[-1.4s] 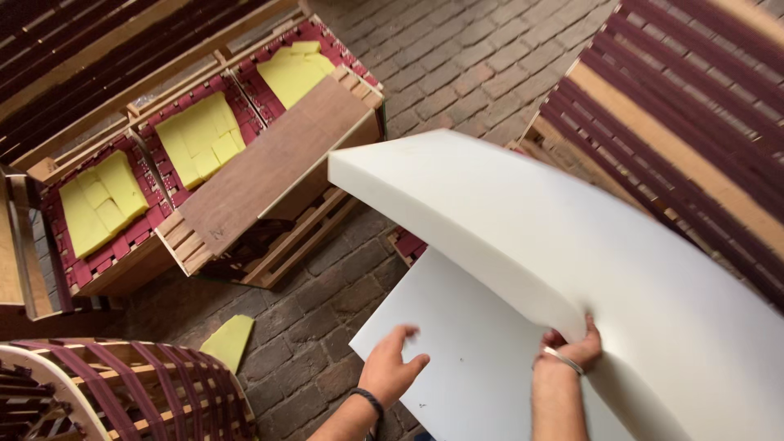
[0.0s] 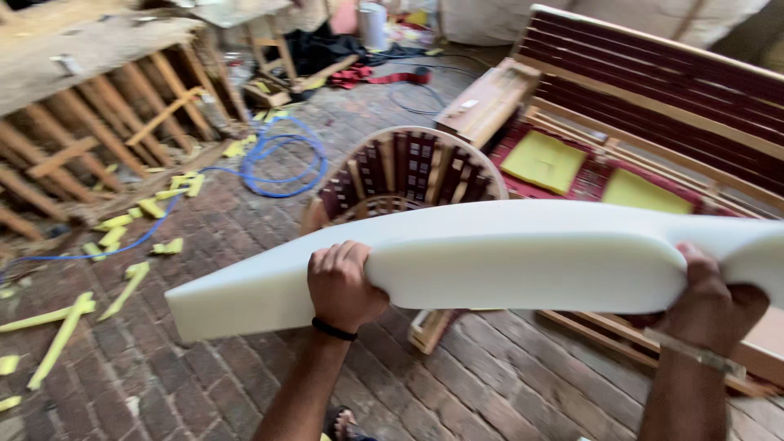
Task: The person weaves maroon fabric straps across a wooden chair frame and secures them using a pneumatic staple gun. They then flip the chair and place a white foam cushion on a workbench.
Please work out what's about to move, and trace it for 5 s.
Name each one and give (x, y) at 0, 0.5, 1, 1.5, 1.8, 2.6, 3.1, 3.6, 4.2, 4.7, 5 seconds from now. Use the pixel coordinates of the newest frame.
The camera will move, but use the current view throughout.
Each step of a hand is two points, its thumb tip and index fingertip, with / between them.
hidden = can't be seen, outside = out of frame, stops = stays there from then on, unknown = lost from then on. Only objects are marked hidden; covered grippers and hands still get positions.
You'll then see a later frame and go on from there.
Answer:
white foam cushion: (514, 257) (362, 143) (309, 98) (309, 74) (323, 44) outside outside outside outside stops
left hand: (377, 263)/(371, 258) (242, 198)/(224, 193) (213, 115)/(191, 111) (213, 82)/(202, 72) (237, 36)/(227, 30) outside outside outside outside outside outside
right hand: (691, 249)/(708, 246) (386, 25)/(393, 19) outside outside outside outside outside outside outside outside outside

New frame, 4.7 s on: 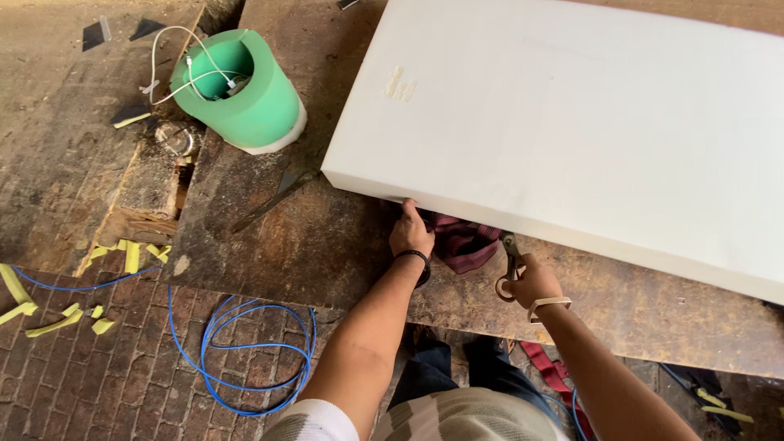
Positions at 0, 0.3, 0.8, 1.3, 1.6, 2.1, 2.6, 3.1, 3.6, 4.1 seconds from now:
bundle of maroon fabric straps: (453, 243) (404, 255) (184, 289) (245, 175) (282, 157) (273, 163) (258, 203) (259, 211) (277, 200) (280, 190)
brass-handled scissors: (510, 263) (457, 286) (272, 295) (285, 182) (295, 180) (297, 191) (299, 198) (300, 206) (302, 213) (308, 193)
left hand: (430, 233)/(409, 206) (389, 256)/(385, 243) (140, 301)/(137, 277) (231, 176)/(212, 165) (276, 163)/(241, 145) (269, 171)/(242, 151) (307, 276)/(315, 257) (313, 255)/(316, 227) (300, 265)/(306, 268) (296, 260)/(305, 263)
right hand: (504, 285)/(519, 263) (459, 299)/(463, 272) (302, 324)/(292, 279) (299, 209)/(308, 190) (306, 201)/(316, 187) (379, 216)/(375, 216) (308, 280)/(296, 257) (339, 288)/(341, 277) (318, 218)/(327, 209) (324, 189)/(327, 197)

